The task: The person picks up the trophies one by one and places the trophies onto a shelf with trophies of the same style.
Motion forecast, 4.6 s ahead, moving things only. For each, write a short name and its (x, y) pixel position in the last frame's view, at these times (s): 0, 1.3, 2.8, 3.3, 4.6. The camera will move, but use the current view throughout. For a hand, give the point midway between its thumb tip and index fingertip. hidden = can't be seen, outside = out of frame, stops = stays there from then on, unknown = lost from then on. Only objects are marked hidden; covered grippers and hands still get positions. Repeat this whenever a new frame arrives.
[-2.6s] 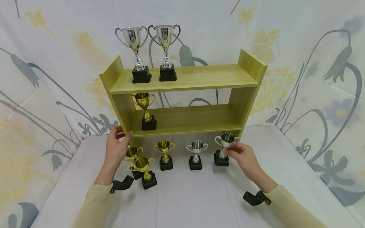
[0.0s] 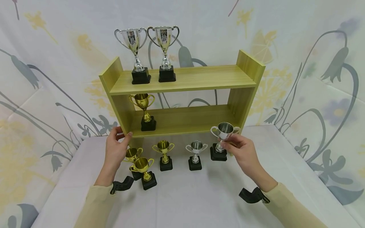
silver trophy with black base: (221, 142) (221, 130) (221, 116) (222, 111) (223, 99)
right hand: (224, 143) (222, 131) (222, 117) (223, 113) (224, 101)

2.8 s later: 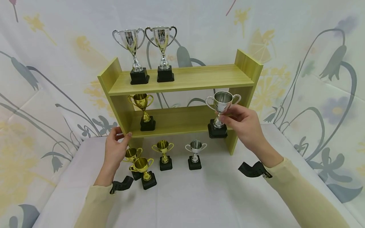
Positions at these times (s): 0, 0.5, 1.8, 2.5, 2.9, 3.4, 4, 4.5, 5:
silver trophy with black base: (220, 115) (220, 110) (222, 99) (221, 91) (221, 84) (223, 74) (220, 66) (218, 62) (213, 56)
right hand: (220, 116) (221, 112) (222, 100) (222, 91) (222, 83) (223, 74) (221, 65) (219, 62) (214, 55)

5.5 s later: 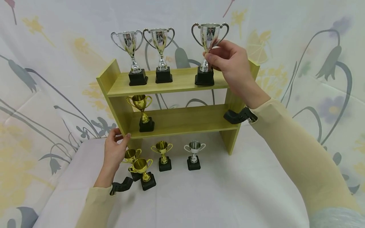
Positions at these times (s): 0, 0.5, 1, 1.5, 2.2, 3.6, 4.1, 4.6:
silver trophy with black base: (207, 55) (201, 53) (196, 54) (194, 54) (191, 55) stops
right hand: (207, 53) (201, 50) (197, 50) (195, 51) (191, 50) (193, 52) (200, 52) (207, 57)

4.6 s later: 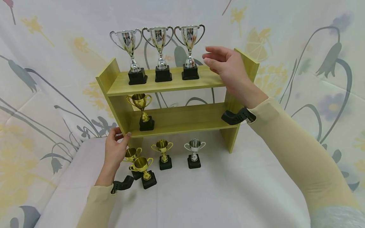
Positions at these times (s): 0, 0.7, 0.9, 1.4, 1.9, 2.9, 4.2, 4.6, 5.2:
right hand: (206, 55) (209, 66) (210, 70) (212, 82) (214, 94) (215, 108) (211, 132) (211, 136) (211, 144)

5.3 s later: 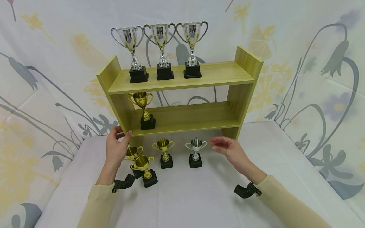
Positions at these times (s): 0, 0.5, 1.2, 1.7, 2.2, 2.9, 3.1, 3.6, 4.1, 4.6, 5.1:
right hand: (213, 144) (212, 148) (201, 153) (198, 154) (197, 154) (196, 154) (196, 154) (197, 153) (198, 152) (199, 151) (202, 149)

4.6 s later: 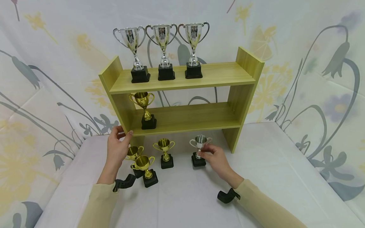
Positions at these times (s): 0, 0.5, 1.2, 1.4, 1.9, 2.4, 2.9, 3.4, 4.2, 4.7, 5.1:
silver trophy with black base: (200, 151) (202, 149) (205, 147) (205, 146) (206, 145) (207, 143) (208, 142) (210, 138) (215, 133) (217, 128) (220, 126)
right hand: (199, 152) (202, 150) (204, 148) (205, 147) (207, 146) (207, 144) (208, 142) (210, 139) (215, 134) (217, 130) (220, 127)

